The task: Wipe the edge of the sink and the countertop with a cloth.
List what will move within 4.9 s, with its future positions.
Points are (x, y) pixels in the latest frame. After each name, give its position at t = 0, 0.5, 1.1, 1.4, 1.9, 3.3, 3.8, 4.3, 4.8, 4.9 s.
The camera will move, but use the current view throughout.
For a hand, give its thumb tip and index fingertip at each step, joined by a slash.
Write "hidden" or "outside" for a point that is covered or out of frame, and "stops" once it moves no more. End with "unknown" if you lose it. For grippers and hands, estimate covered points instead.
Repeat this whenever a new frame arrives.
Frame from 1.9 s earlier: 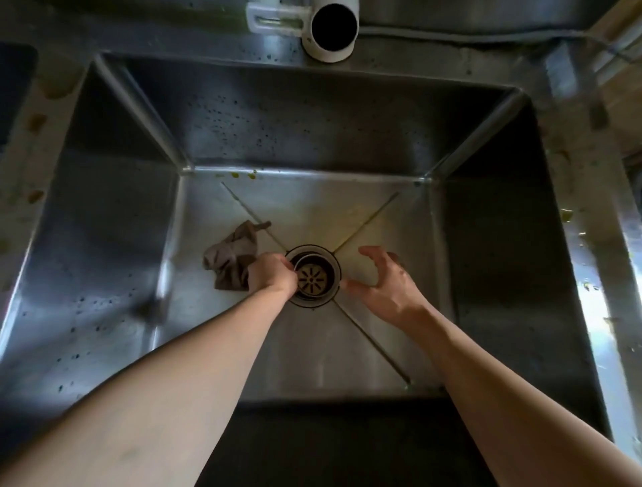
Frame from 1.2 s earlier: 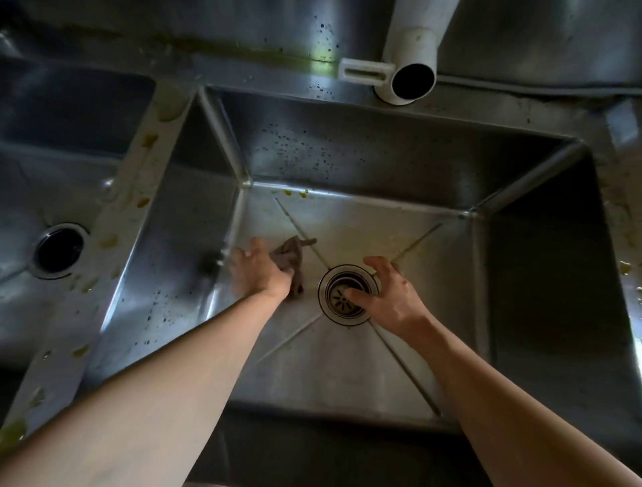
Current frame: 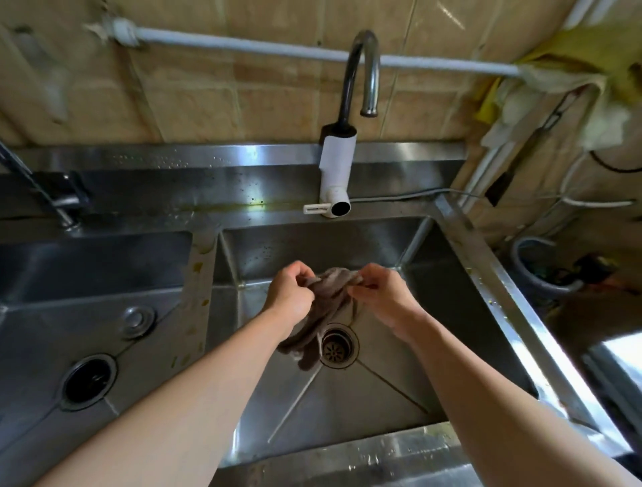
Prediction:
brown-grey cloth: (321, 306) (372, 296) (375, 279) (365, 279) (365, 303) (337, 334) (336, 334) (341, 322) (341, 328) (340, 332)
left hand: (302, 296)/(313, 283) (314, 292)/(314, 265) (353, 289)/(354, 278) (354, 253)/(361, 260) (346, 289)/(347, 296) (334, 331)/(334, 340) (325, 327)/(336, 331) (337, 321)/(335, 322) (332, 316)/(340, 326) (332, 323)/(336, 332)
right hand: (347, 291)/(348, 284) (386, 251)/(388, 251) (420, 222)/(420, 218) (386, 294)/(379, 287) (373, 277)/(365, 273) (337, 320)/(334, 329) (338, 314)/(335, 321) (339, 298)/(333, 309) (335, 304)/(333, 314) (336, 309)/(331, 318)

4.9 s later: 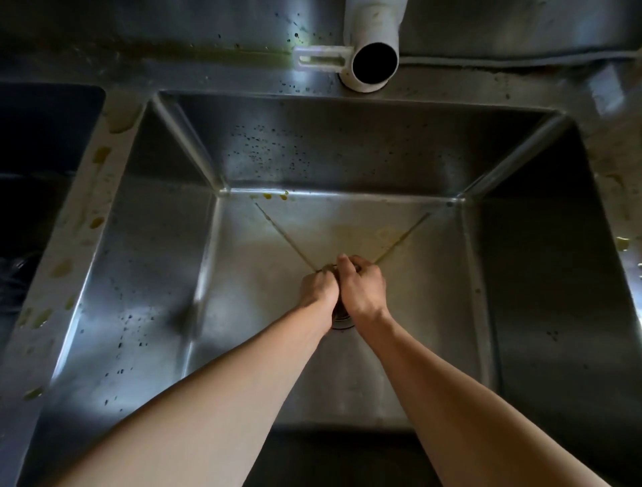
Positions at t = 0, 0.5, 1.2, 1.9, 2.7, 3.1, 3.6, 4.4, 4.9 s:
brown-grey cloth: (338, 291) (338, 293) (341, 290) (332, 291) (339, 290) (337, 293) (325, 284) (243, 252) (271, 268)
left hand: (334, 270)/(339, 281) (335, 277)/(336, 287) (334, 275)/(339, 284) (326, 274)/(342, 283) (328, 266)/(336, 278) (324, 269)/(332, 278) (307, 291)/(308, 281) (183, 164)/(225, 143) (196, 269)/(208, 193)
right hand: (341, 254)/(331, 267) (342, 270)/(328, 275) (345, 269)/(332, 273) (339, 263)/(336, 268) (346, 261)/(333, 275) (340, 257)/(350, 264) (345, 287)/(349, 277) (292, 255)/(296, 246) (439, 179)/(512, 197)

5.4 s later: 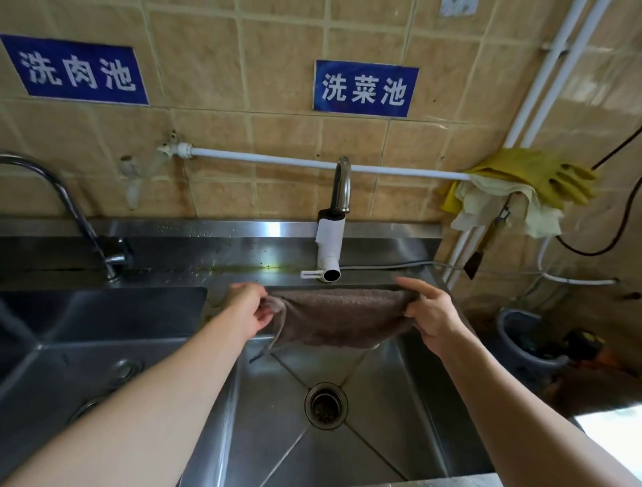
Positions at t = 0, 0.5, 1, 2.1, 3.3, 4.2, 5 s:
brown-grey cloth: (336, 316) (355, 321) (359, 327) (383, 282) (402, 234) (384, 253) (378, 268)
left hand: (265, 300)/(266, 288) (267, 304)/(288, 283) (321, 293)/(326, 308) (348, 269)/(353, 258) (337, 271)/(343, 245) (336, 302)/(345, 277) (326, 300)/(332, 276)
right hand: (406, 315)/(392, 280) (427, 301)/(427, 301) (392, 284)/(388, 290) (389, 280)/(397, 263) (381, 246)/(394, 220) (374, 257)/(379, 245) (379, 269)/(377, 263)

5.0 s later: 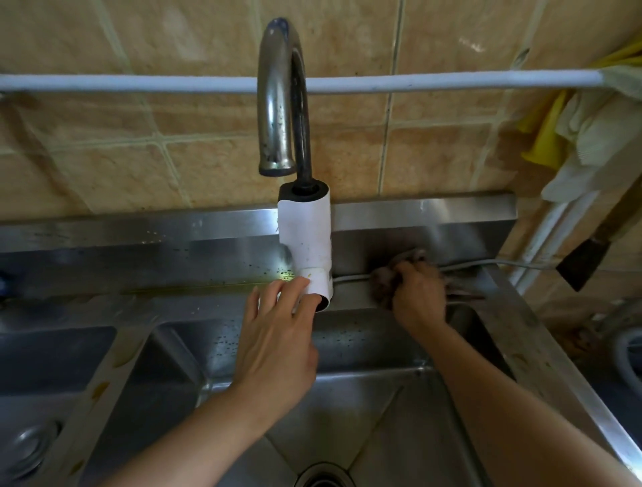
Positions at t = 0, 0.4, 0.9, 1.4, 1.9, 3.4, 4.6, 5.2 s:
brown-grey cloth: (401, 276) (362, 279) (381, 278) (467, 276) (519, 318) (537, 356) outside outside
left hand: (300, 354)/(312, 306) (296, 363)/(306, 309) (347, 363)/(359, 305) (376, 327)/(385, 284) (393, 329)/(397, 290) (476, 364)/(511, 325) outside outside
right hand: (403, 278)/(398, 268) (339, 306)/(340, 277) (342, 318)/(342, 286) (438, 282)/(443, 274) (477, 335)/(492, 313) (500, 377)/(527, 316) outside outside

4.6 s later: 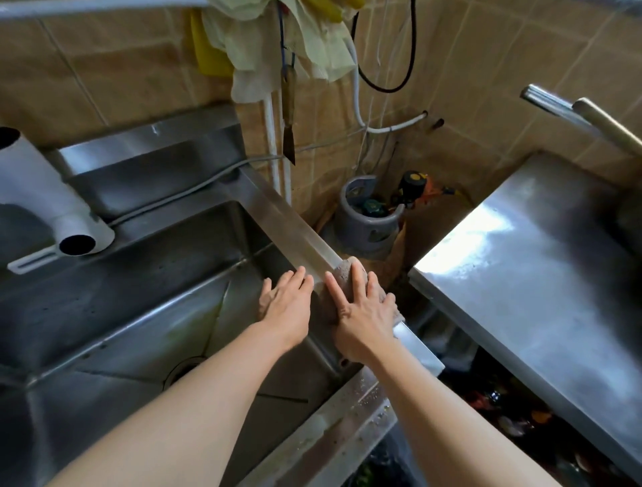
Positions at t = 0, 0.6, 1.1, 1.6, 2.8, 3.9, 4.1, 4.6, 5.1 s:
brown-grey cloth: (351, 288) (383, 330) (366, 303) (234, 258) (248, 211) (381, 358) (370, 391) (397, 369) (341, 425)
left hand: (293, 309)/(309, 265) (283, 342)/(301, 289) (219, 324)/(234, 268) (157, 301)/(162, 246) (159, 286)/(156, 241) (245, 399)/(262, 353) (269, 435)/(266, 382) outside/(256, 471) outside/(239, 471)
right hand: (339, 323)/(327, 267) (362, 357)/(357, 318) (341, 322)/(337, 284) (218, 259)/(207, 246) (249, 235)/(242, 208) (388, 378)/(363, 348) (379, 398)/(354, 372) (400, 388)/(377, 348) (361, 460)/(326, 408)

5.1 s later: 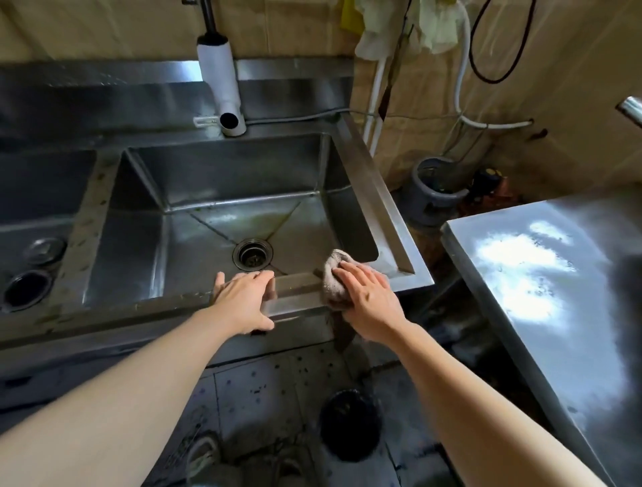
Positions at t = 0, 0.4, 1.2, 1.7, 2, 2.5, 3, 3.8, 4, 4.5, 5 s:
brown-grey cloth: (341, 278) (368, 275) (286, 291) (136, 313) (58, 324) outside (24, 330) (78, 214) (90, 186) (93, 185) (103, 157)
left hand: (274, 321)/(271, 273) (174, 341)/(181, 293) (96, 359)/(71, 280) (67, 359)/(50, 301) (7, 384)/(5, 303) outside outside (35, 265)/(41, 253) (60, 235)/(53, 223) (83, 226)/(62, 207) (81, 196)/(59, 170)
right hand: (345, 305)/(336, 264) (371, 299)/(360, 256) (287, 318)/(280, 271) (149, 336)/(127, 297) (63, 350)/(49, 304) outside (20, 353)/(27, 307) (64, 239)/(71, 208) (73, 204)/(81, 178) (89, 193)/(85, 175) (94, 174)/(97, 153)

